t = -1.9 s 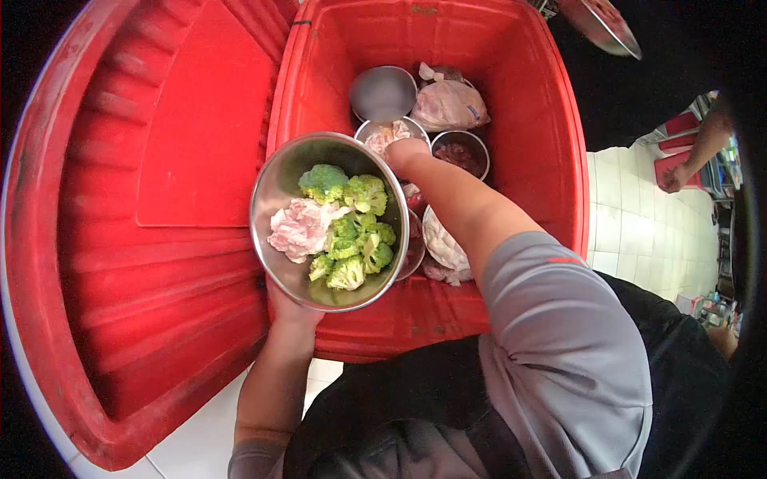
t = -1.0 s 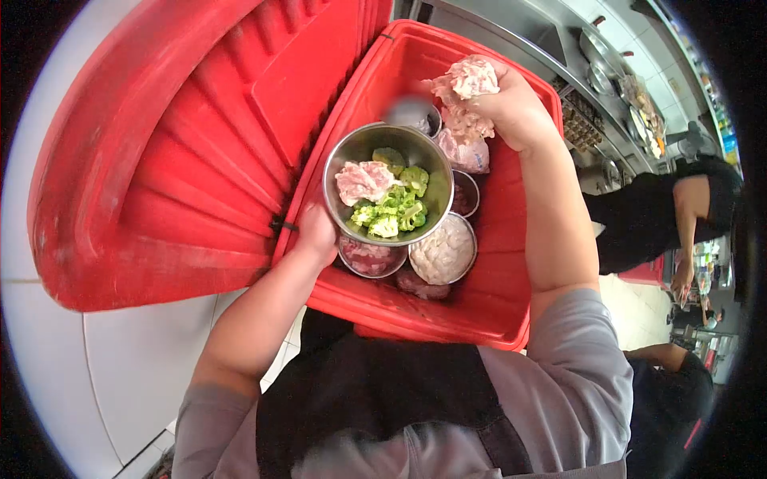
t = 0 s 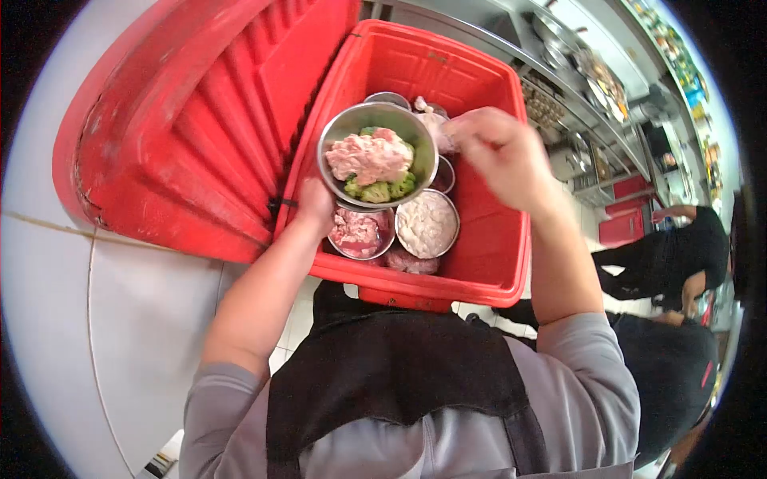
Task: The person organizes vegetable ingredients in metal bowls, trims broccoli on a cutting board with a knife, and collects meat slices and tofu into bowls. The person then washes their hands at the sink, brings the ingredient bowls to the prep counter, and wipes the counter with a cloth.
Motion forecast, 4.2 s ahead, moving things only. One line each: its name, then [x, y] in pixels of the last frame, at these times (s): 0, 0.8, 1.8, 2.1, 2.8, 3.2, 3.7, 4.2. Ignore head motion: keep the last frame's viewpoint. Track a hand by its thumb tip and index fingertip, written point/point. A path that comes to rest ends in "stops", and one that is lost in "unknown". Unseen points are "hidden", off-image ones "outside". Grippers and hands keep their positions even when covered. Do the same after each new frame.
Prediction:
steel bowl with broccoli and meat: [378, 156] [459, 181] [545, 112] [532, 85] [479, 22] hidden hidden hidden
steel bowl of pale fish slices: hidden [467, 215] [547, 141] [533, 114] [490, 41] hidden hidden hidden
handful of raw meat slices: [383, 156] [460, 177] [545, 112] [532, 85] [479, 21] hidden hidden hidden
left hand: [332, 168]/[348, 167] [460, 203]/[444, 185] [557, 122]/[540, 116] [549, 94]/[524, 88] [489, 22]/[476, 22] unknown
right hand: [463, 138]/[452, 128] [615, 199]/[610, 195] [593, 186]/[595, 189] [591, 118]/[591, 120] [548, 17]/[546, 17] outside outside outside

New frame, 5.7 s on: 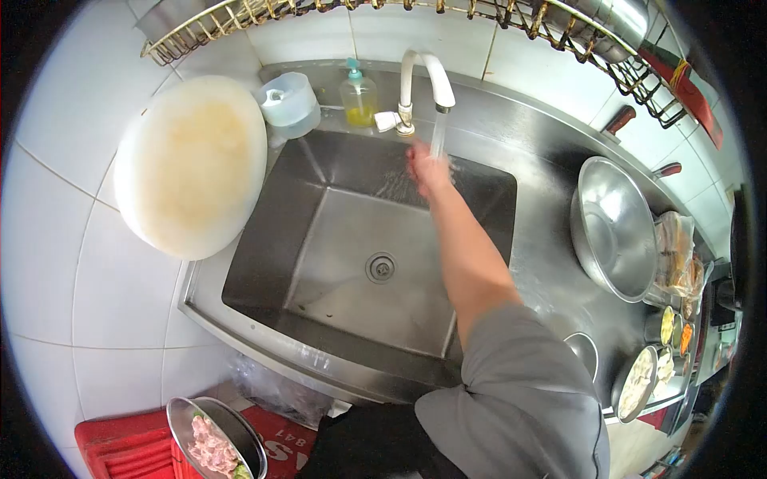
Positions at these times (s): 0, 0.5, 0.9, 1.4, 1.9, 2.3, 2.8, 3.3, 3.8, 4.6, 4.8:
steel bowl with broccoli and meat: hidden hidden hidden hidden hidden [556, 462] [592, 426] [621, 390] [634, 396] [650, 406] [641, 398]
steel bowl of pale fish slices: hidden hidden hidden hidden hidden [551, 464] [586, 435] [615, 404] [626, 407] [647, 408] [641, 402]
handful of raw meat slices: hidden hidden hidden hidden hidden [557, 460] [593, 425] [621, 390] [633, 397] [650, 406] [641, 398]
right hand: [410, 140]/[408, 147] [386, 110]/[377, 118] [361, 314]/[360, 309] [544, 454]/[540, 450] [630, 436]/[629, 433] [669, 383]/[674, 374] [657, 376]/[664, 359] [661, 375]/[666, 358] [663, 374]/[667, 358] [661, 376]/[664, 362] [660, 375]/[663, 363]

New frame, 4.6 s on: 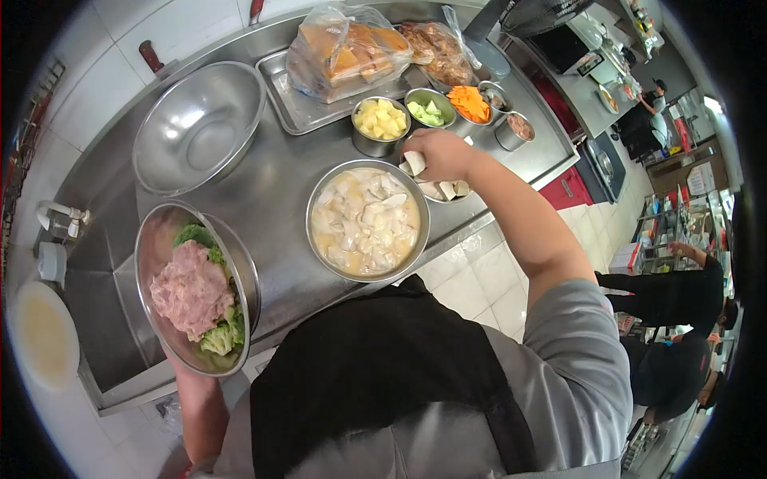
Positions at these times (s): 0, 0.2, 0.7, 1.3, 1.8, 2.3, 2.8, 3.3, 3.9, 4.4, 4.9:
steel bowl with broccoli and meat: [193, 289] [197, 281] [216, 274] [298, 251] [275, 261] [275, 263] [273, 262] [276, 262] [282, 260] [311, 258] [518, 267]
handful of raw meat slices: [193, 287] [198, 281] [215, 277] [294, 253] [269, 269] [269, 267] [268, 266] [268, 263] [277, 260] [304, 259] [512, 270]
white tofu slices: [413, 163] [413, 166] [438, 121] [287, 197] [269, 219] [268, 220] [266, 220] [263, 220] [274, 218] [309, 211] [511, 228]
white tofu slices: hidden hidden hidden hidden hidden hidden hidden hidden [419, 160] [465, 156] [586, 263]
left hand: [169, 305]/[168, 261] [164, 297]/[175, 260] [176, 290]/[186, 256] [242, 256]/[256, 239] [219, 276]/[233, 248] [237, 282]/[233, 244] [222, 275]/[232, 242] [222, 282]/[229, 255] [226, 268]/[242, 243] [253, 253]/[266, 233] [502, 250]/[497, 236]
right hand: [424, 174]/[406, 157] [425, 172]/[411, 158] [426, 131]/[428, 124] [289, 229]/[285, 187] [424, 166]/[410, 151] [418, 173]/[412, 157] [410, 170]/[412, 154] [407, 161]/[419, 146] [410, 165]/[421, 160] [474, 154]/[466, 148] [588, 273]/[589, 260]

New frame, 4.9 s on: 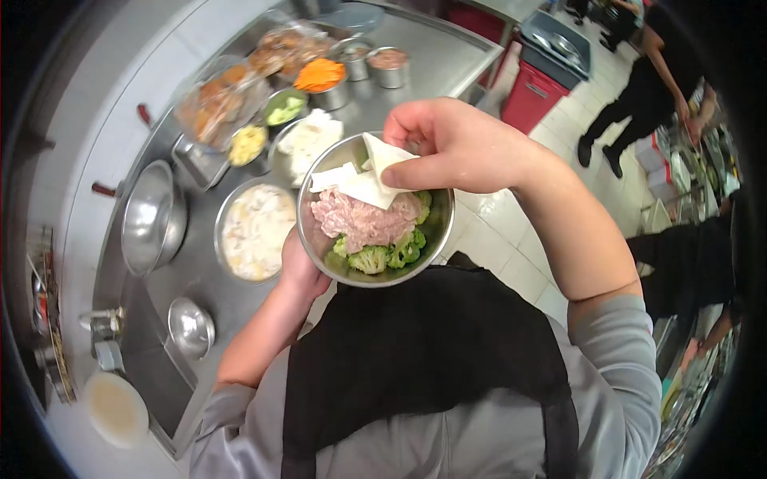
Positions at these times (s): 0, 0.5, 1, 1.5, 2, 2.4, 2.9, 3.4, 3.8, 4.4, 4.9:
steel bowl with broccoli and meat: [375, 212] [512, 149] [566, 84] [588, 57] [590, 46] [598, 47] [603, 26] [601, 40] [611, 45] [644, 52] [672, 78]
steel bowl of pale fish slices: hidden hidden hidden hidden hidden [594, 25] [593, 14] [566, 7] [578, 4] [599, 4] [627, 14]
handful of raw meat slices: [368, 219] [492, 158] [547, 95] [574, 63] [581, 51] [589, 55] [596, 32] [596, 46] [606, 47] [641, 55] [671, 79]
white tofu slices: [334, 178] [493, 112] [563, 62] [587, 45] [586, 35] [593, 36] [600, 17] [602, 35] [613, 42] [648, 51] [677, 79]
white tofu slices: [381, 170] [539, 127] [581, 78] [598, 57] [598, 44] [605, 43] [608, 24] [607, 40] [617, 45] [648, 52] [675, 77]
left hand: [319, 208]/[332, 193] [487, 118]/[493, 125] [549, 49]/[557, 60] [577, 41]/[578, 48] [581, 32]/[582, 38] [590, 26]/[591, 30] [584, 9]/[582, 12] [557, 2]/[558, 7] outside/[570, 4] outside/[592, 3] [622, 10]/[622, 14]
right hand: [394, 181]/[394, 162] [570, 122]/[567, 108] [619, 191]/[620, 193] [617, 230]/[617, 235] [623, 48]/[621, 52] [617, 37]/[616, 41] [615, 23]/[613, 24] [612, 30]/[612, 32] [622, 38]/[621, 39] [649, 42]/[648, 42] [671, 59]/[671, 60]

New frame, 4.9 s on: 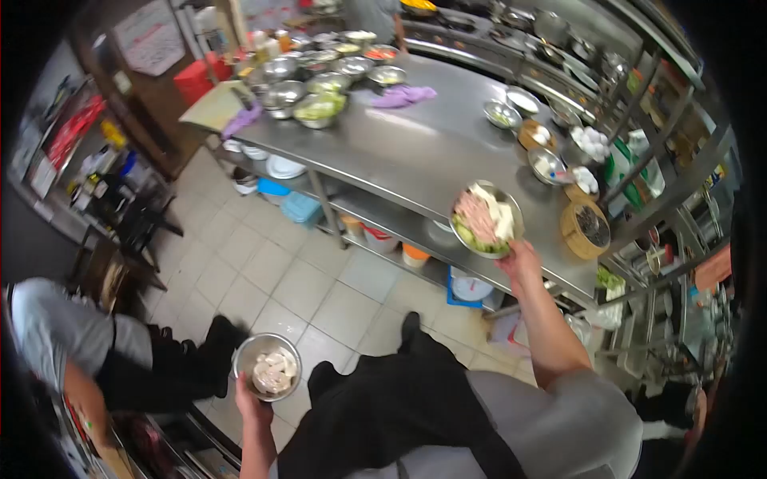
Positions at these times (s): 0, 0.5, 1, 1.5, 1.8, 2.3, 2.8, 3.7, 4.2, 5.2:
steel bowl with broccoli and meat: [485, 219] [462, 139] [451, 92] stops
steel bowl of pale fish slices: [267, 368] [278, 207] [277, 128] [263, 101] [282, 90] [372, 112] [390, 132] [435, 126] stops
handful of raw meat slices: [476, 217] [455, 138] [460, 92] stops
white tofu slices: [493, 201] [471, 132] [455, 96] stops
white tofu slices: [502, 219] [474, 142] [446, 93] stops
purple cloth: [403, 96] [403, 96] [403, 96] [385, 102] [495, 163] [393, 167] [547, 228] [386, 140] [380, 132] [380, 132]
steel bowl of large lettuce leaves: [319, 109] [319, 109] [319, 109] [319, 109] [319, 109] [319, 109] [319, 109] [319, 109] [324, 110] [395, 97]
left hand: [239, 369]/[251, 360] [248, 212]/[261, 213] [257, 109]/[272, 116] [241, 98]/[253, 106] [263, 80]/[275, 88] [357, 87]/[367, 97] [370, 110]/[374, 120] [254, 106]/[259, 110] [252, 113]/[250, 118] [254, 114]/[251, 119]
right hand: [510, 238]/[505, 239] [475, 137]/[471, 142] [399, 110]/[402, 113] [375, 113]/[385, 109] [485, 164]/[499, 164] [388, 186]/[395, 171] [536, 222]/[550, 226] [374, 143]/[385, 137] [332, 113]/[342, 119] [417, 96]/[419, 103]

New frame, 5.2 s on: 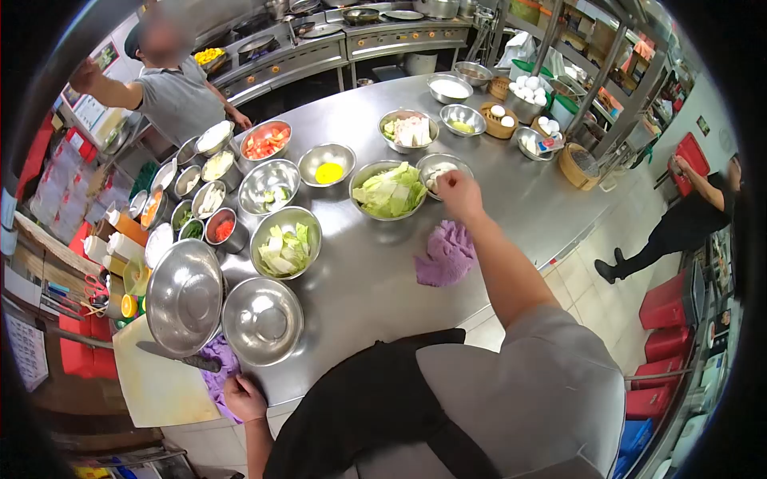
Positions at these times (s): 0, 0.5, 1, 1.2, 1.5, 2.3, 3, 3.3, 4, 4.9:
steel bowl with broccoli and meat: [409, 129] [408, 130] [350, 118] [320, 120] stops
handful of raw meat slices: [415, 122] [412, 124] [359, 111] [331, 118] stops
white tofu slices: [417, 135] [417, 136] [356, 123] [317, 124] stops
white tofu slices: [405, 137] [404, 137] [345, 125] [309, 124] stops
steel bowl of large lettuce leaves: [388, 190] [388, 190] [388, 190] [388, 190] [388, 190] [388, 191] [395, 158] stops
right hand: [441, 178]/[443, 183] [430, 141]/[435, 145] [370, 128]/[372, 133] [391, 121]/[392, 126] [473, 157]/[477, 161] [416, 176]/[417, 185] [433, 193]/[433, 194] [457, 225]/[466, 222] [459, 244]/[459, 237] [456, 238]/[461, 230]

